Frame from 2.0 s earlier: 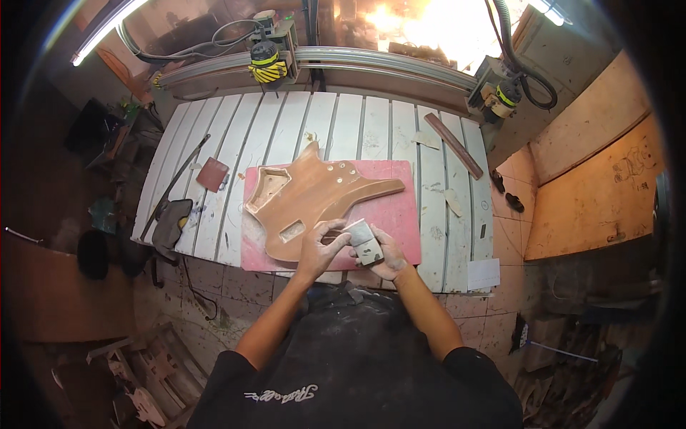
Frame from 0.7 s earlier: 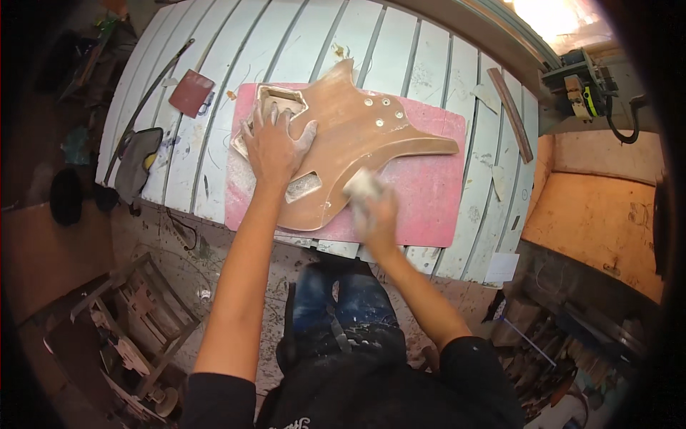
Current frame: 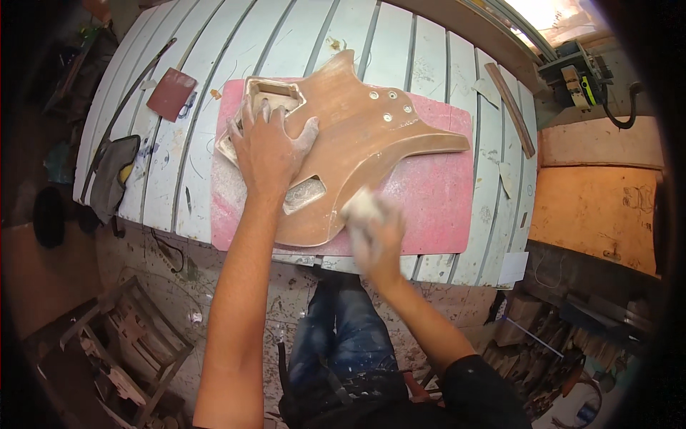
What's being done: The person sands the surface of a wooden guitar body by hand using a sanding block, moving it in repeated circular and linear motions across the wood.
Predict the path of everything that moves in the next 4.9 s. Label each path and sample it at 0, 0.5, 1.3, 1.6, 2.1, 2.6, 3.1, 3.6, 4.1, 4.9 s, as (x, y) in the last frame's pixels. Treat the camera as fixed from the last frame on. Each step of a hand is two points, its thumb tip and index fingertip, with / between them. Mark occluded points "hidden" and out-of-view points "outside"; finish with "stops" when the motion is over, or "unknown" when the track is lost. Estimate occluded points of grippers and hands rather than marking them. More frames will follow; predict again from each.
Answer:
sanding block with sandpaper: (362, 208) (394, 169) (415, 147) (409, 156) (394, 178) (357, 204) (405, 144) (343, 216) (375, 176) (431, 148)
right hand: (361, 212)/(364, 199) (382, 187)/(384, 175) (393, 171)/(397, 160) (385, 186)/(390, 171) (377, 197)/(382, 185) (360, 207)/(362, 194) (381, 171)/(386, 160) (345, 222)/(346, 211) (372, 194)/(376, 180) (402, 169)/(410, 159)

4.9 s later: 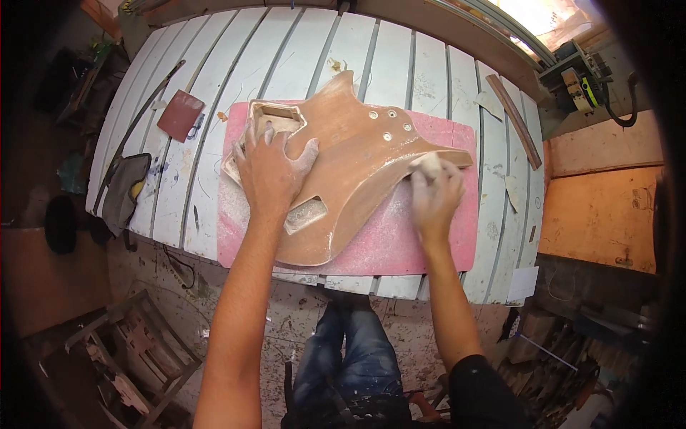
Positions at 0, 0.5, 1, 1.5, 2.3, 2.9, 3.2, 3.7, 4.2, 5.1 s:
sanding block with sandpaper: (427, 165) (382, 184) (386, 186) (473, 163) (452, 168) (441, 164) (355, 210) (403, 166) (413, 164) (402, 175)
right hand: (399, 189)/(407, 178) (385, 195)/(391, 185) (394, 190)/(399, 180) (453, 171)/(461, 164) (426, 176)/(437, 169) (431, 175)/(437, 168) (364, 211)/(369, 198) (383, 195)/(385, 186) (396, 179)/(404, 170) (411, 180)/(419, 174)

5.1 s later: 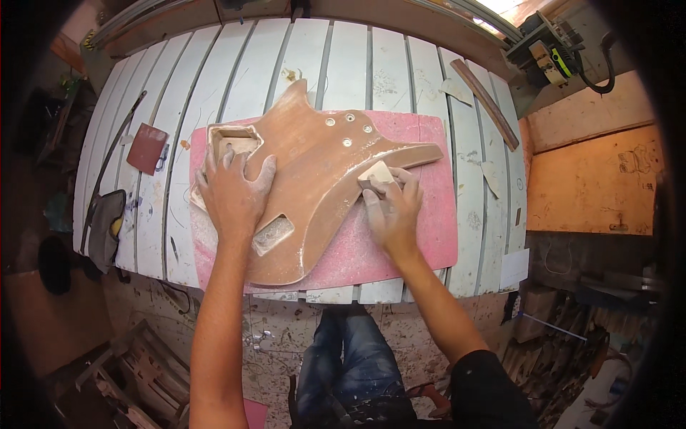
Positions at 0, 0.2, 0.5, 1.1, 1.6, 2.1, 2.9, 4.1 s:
sanding block with sandpaper: (375, 177) (448, 151) (436, 151) (357, 181) (346, 181) (369, 160) (404, 150) (402, 160)
right hand: (385, 180)/(393, 173) (421, 161)/(427, 158) (410, 166)/(417, 157) (364, 188)/(370, 174) (342, 198)/(346, 185) (351, 192)/(356, 180) (348, 210)/(351, 200) (373, 185)/(385, 172)

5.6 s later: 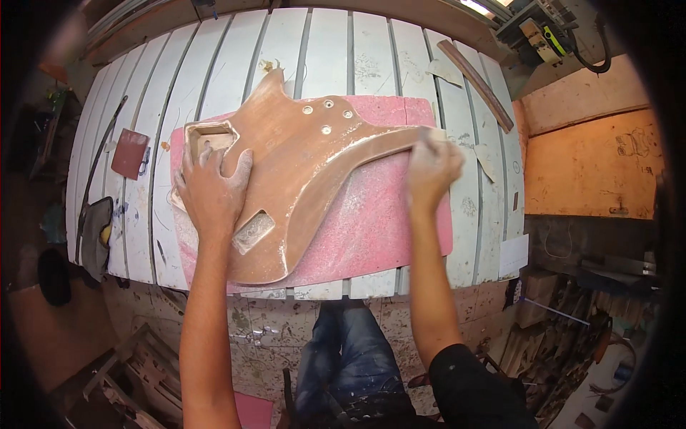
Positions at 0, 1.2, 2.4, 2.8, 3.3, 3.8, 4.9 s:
wooden guitar body: (275, 169) (281, 166) (274, 170) (274, 170) (287, 151) (272, 155) (200, 91)
sanding block with sandpaper: (432, 138) (472, 156) (445, 204) (445, 201) (447, 125) (420, 130) (343, 200)
left hand: (245, 158)/(218, 154) (246, 158)/(217, 151) (344, 222)/(306, 191) (241, 280)/(211, 279) (262, 228)/(246, 233) (250, 213)/(247, 216) unknown
right hand: (411, 148)/(419, 148) (462, 155)/(468, 158) (436, 209)/(446, 203) (436, 201)/(445, 196) (436, 99)/(432, 107) (415, 109)/(408, 115) (346, 176)/(322, 183)

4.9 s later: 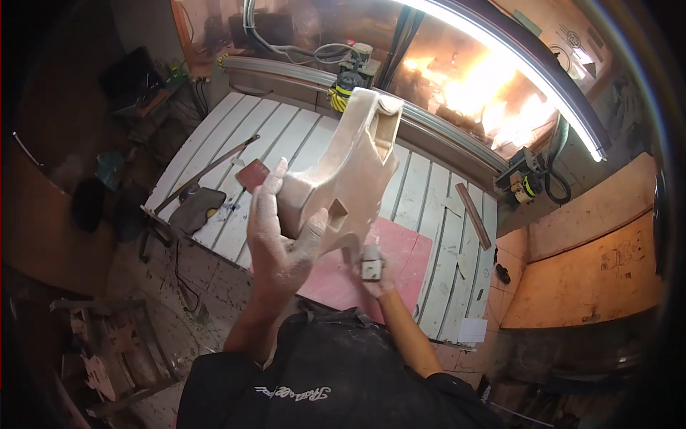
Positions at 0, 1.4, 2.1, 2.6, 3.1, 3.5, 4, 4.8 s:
wooden guitar body: (345, 188) (392, 220) (390, 220) (396, 218) (388, 213) (393, 211) (397, 214) (375, 210)
sanding block with sandpaper: (371, 264) (417, 214) (434, 202) (433, 195) (430, 187) (421, 204) (449, 202) (415, 184)
left hand: (310, 214)/(279, 166) (402, 222)/(409, 185) (404, 218)/(411, 185) (402, 212)/(405, 179) (386, 211)/(399, 173) (385, 217)/(394, 178) (385, 218)/(393, 179) (385, 205)/(391, 166)
right hand: (377, 252)/(363, 251) (416, 218)/(425, 207) (421, 210)/(427, 209) (415, 203)/(427, 198) (411, 197)/(422, 191) (417, 205)/(420, 207) (431, 202)/(438, 203) (401, 192)/(411, 184)

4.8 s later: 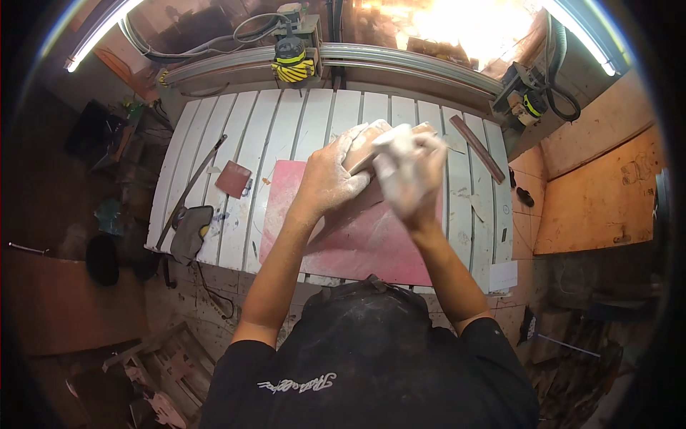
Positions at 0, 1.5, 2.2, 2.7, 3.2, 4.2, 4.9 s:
wooden guitar body: (359, 182) (359, 214) (342, 210) (340, 208) (340, 208) (346, 210) (345, 218)
sanding block with sandpaper: (394, 142) (439, 210) (413, 215) (389, 241) (380, 237) (406, 236) (395, 241)
left hand: (368, 173)/(363, 126) (354, 255)/(370, 248) (327, 249)/(348, 223) (379, 238)/(376, 230) (374, 239)/(374, 234) (374, 228)/(367, 229) (351, 174)/(327, 173)
right hand: (380, 156)/(390, 143) (450, 200)/(440, 197) (425, 203)/(418, 203) (397, 221)/(386, 227) (415, 230)/(423, 229) (407, 228)/(403, 227) (400, 252)/(392, 243)

